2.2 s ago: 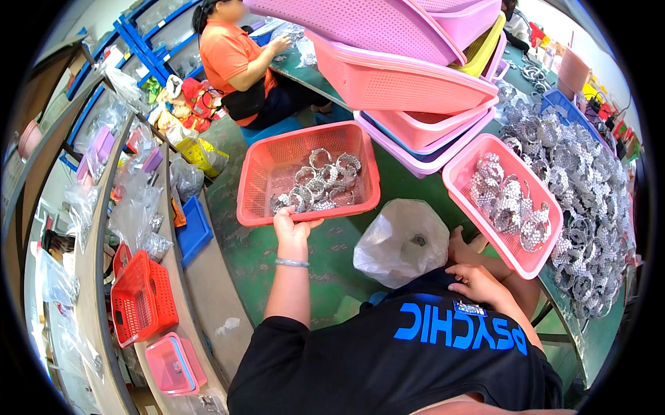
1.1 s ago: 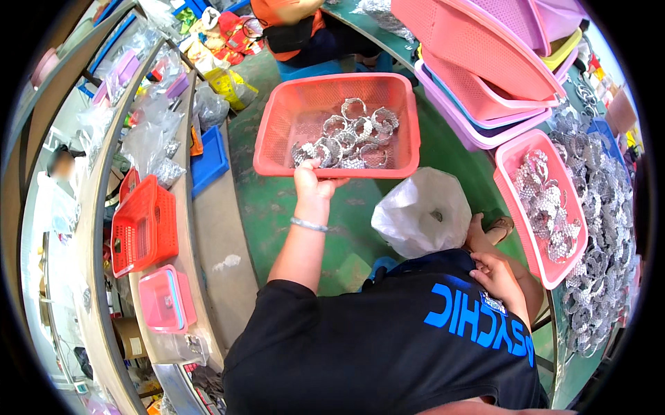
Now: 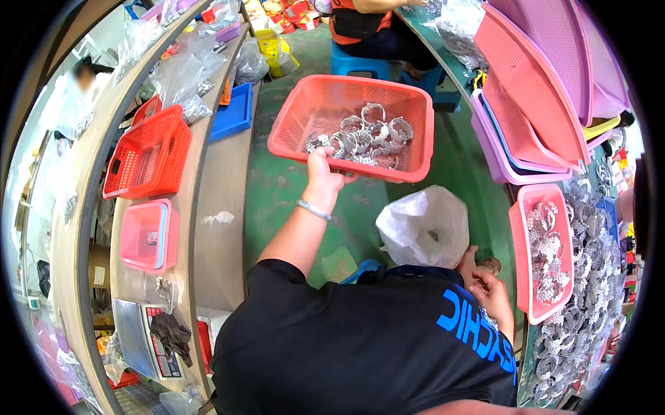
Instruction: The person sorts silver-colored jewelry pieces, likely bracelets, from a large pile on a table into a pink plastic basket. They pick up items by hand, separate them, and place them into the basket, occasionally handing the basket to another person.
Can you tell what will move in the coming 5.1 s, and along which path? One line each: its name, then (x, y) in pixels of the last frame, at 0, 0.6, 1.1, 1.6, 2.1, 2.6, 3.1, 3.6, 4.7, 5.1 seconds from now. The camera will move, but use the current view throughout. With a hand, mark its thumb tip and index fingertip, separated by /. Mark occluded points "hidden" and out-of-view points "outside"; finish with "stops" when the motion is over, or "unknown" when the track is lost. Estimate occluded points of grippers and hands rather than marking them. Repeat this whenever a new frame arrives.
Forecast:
coral-red perforated plastic basket: (353, 128) (384, 127) (367, 117) (367, 149) (373, 151) (378, 149) (400, 166) (400, 173) (402, 164) (406, 163)
silver patterned cuff bracelet: (400, 130) (400, 130) (400, 130) (400, 130) (400, 130) (400, 130) (400, 130) (426, 199) (532, 187) (552, 198)
left hand: (330, 147)/(340, 145) (353, 146)/(365, 144) (342, 147)/(354, 144) (345, 173)/(355, 172) (351, 175)/(358, 174) (355, 175)/(363, 172) (361, 182)/(373, 176) (356, 187)/(369, 179) (356, 172)/(369, 167) (360, 171)/(372, 166)
right hand: (470, 291)/(475, 274) (473, 300)/(478, 285) (468, 297)/(471, 285) (464, 294)/(467, 282) (463, 294)/(466, 283) (462, 295)/(466, 282) (476, 250)/(478, 236) (445, 189)/(440, 175) (571, 223)/(582, 203) (583, 230)/(592, 215)

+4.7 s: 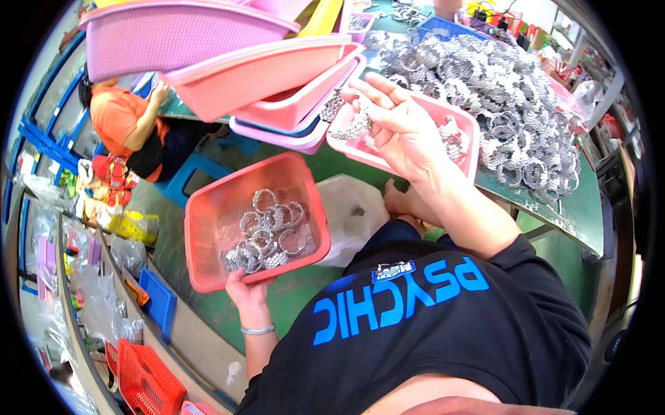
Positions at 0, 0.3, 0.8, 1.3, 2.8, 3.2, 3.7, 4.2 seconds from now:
silver patterned cuff bracelet: (344, 114) (364, 97) (363, 97) (365, 111) (330, 135) (327, 137) (320, 143) (298, 239)
right hand: (375, 109)/(369, 77) (398, 89)/(394, 67) (399, 93)/(393, 65) (399, 112)/(382, 67) (353, 124)/(338, 104) (352, 126)/(337, 105) (346, 134)/(332, 109) (314, 210)/(288, 201)

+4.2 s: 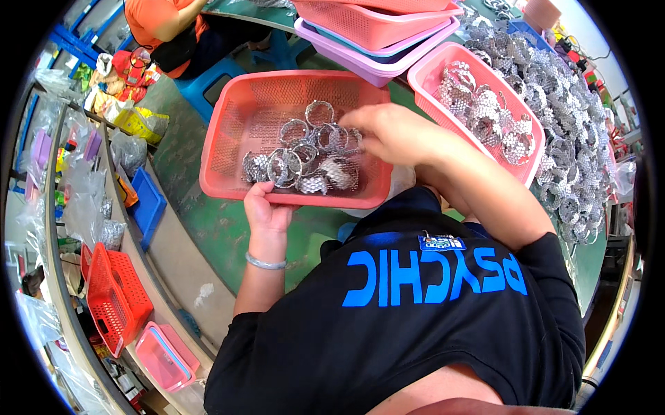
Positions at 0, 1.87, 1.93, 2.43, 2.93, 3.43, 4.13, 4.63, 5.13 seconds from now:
coral-red perforated plastic basket: (297, 139) (299, 135) (299, 135) (294, 129) (272, 114) (268, 112) (262, 108) (264, 110) (266, 113)
silver patterned cuff bracelet: (320, 114) (499, 62) (499, 63) (480, 67) (471, 70) (461, 73) (454, 73) (449, 74) (445, 75)
left hand: (269, 181)/(280, 162) (265, 174)/(280, 160) (266, 174)/(280, 159) (262, 163)/(274, 151) (244, 149)/(256, 139) unknown
right hand: (367, 145)/(341, 126) (523, 95)/(493, 81) (523, 94)/(493, 80) (498, 94)/(480, 82) (486, 96)/(474, 81) (468, 96)/(464, 78) (464, 95)/(459, 75) (462, 96)/(456, 73) (458, 97)/(453, 75)

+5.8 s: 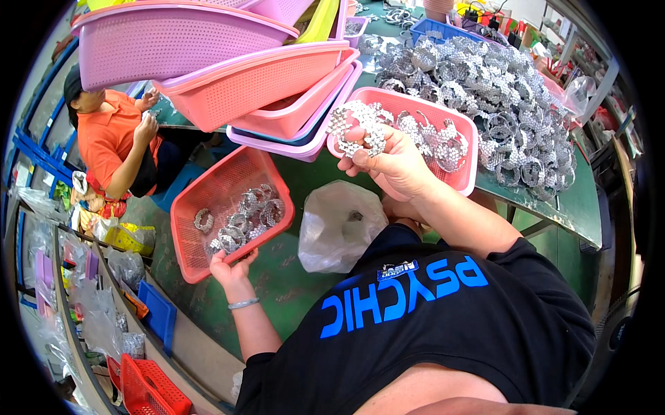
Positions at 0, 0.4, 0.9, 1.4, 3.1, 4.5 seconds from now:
coral-red perforated plastic basket: (233, 214) (234, 213) (236, 214) (234, 219) (235, 221) (235, 228)
silver patterned cuff bracelet: (357, 128) (355, 130) (277, 188) (260, 195) stops
left hand: (221, 249)/(229, 238) (221, 251)/(229, 238) (230, 254)/(237, 237) (229, 258)/(236, 244) (232, 258)/(238, 245) (234, 266)/(240, 252)
right hand: (357, 156)/(348, 137) (354, 161)/(344, 142) (281, 206)/(276, 192) (348, 238)/(342, 230) unknown

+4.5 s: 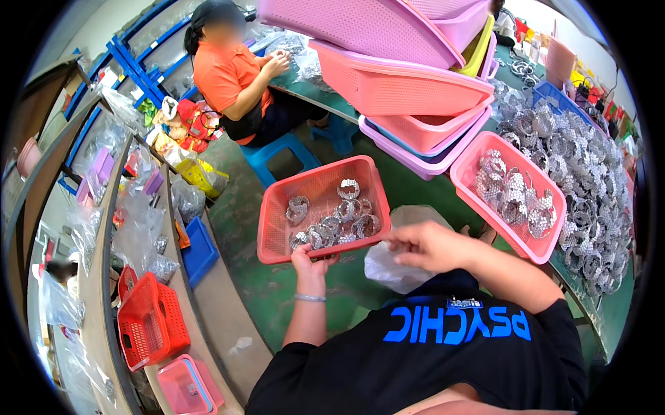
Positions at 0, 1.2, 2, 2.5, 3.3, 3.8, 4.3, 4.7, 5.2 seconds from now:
coral-red perforated plastic basket: (324, 210) (328, 210) (330, 211) (332, 213) (333, 215) (335, 215) (331, 212) (335, 211) (343, 211)
silver patterned cuff bracelet: hidden hidden hidden hidden hidden (536, 192) (558, 178) hidden hidden
left hand: (308, 243)/(318, 233) (313, 243)/(321, 233) (315, 242)/(324, 234) (317, 242)/(325, 235) (309, 235)/(321, 234) (314, 235)/(324, 234) (309, 233)/(320, 231) (311, 232)/(325, 225) (321, 247)/(330, 235)
right hand: (401, 262)/(385, 240) (449, 269)/(447, 263) (448, 268)/(444, 263) (447, 269)/(443, 264) (549, 268)/(549, 249) (543, 207)/(546, 193) (559, 198)/(555, 194) (554, 195)/(553, 189) (437, 259)/(436, 240)

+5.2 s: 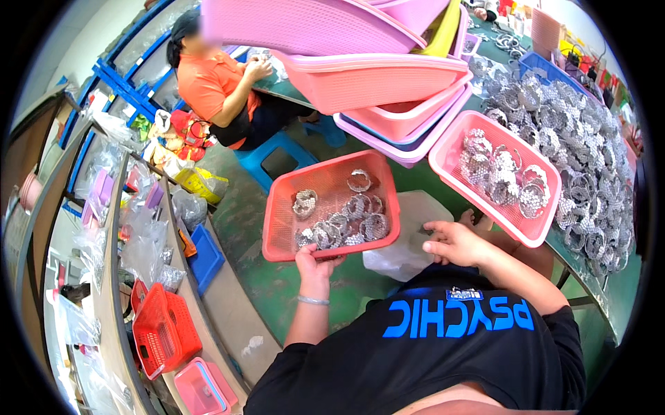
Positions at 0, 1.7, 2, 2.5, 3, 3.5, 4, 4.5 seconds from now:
coral-red perforated plastic basket: (331, 206) (367, 224) (365, 227) (355, 230) (355, 228) (348, 233) (328, 240) (392, 262)
silver patterned cuff bracelet: hidden (248, 106) (248, 106) (259, 177) (246, 237) (262, 248) (234, 263) (167, 258)
left hand: (313, 243)/(322, 231) (270, 175)/(278, 180) (247, 149)/(254, 152) (253, 182)/(253, 174) (246, 239)/(254, 233) (262, 248)/(272, 239) (231, 260)/(241, 247) (168, 261)/(187, 238)
right hand: (424, 247)/(425, 228) (416, 255)/(410, 248) (416, 257)/(412, 251) (415, 258)/(408, 250) (416, 258)/(408, 247) (413, 263)/(404, 251) (411, 265)/(396, 251) (496, 283)/(479, 258)

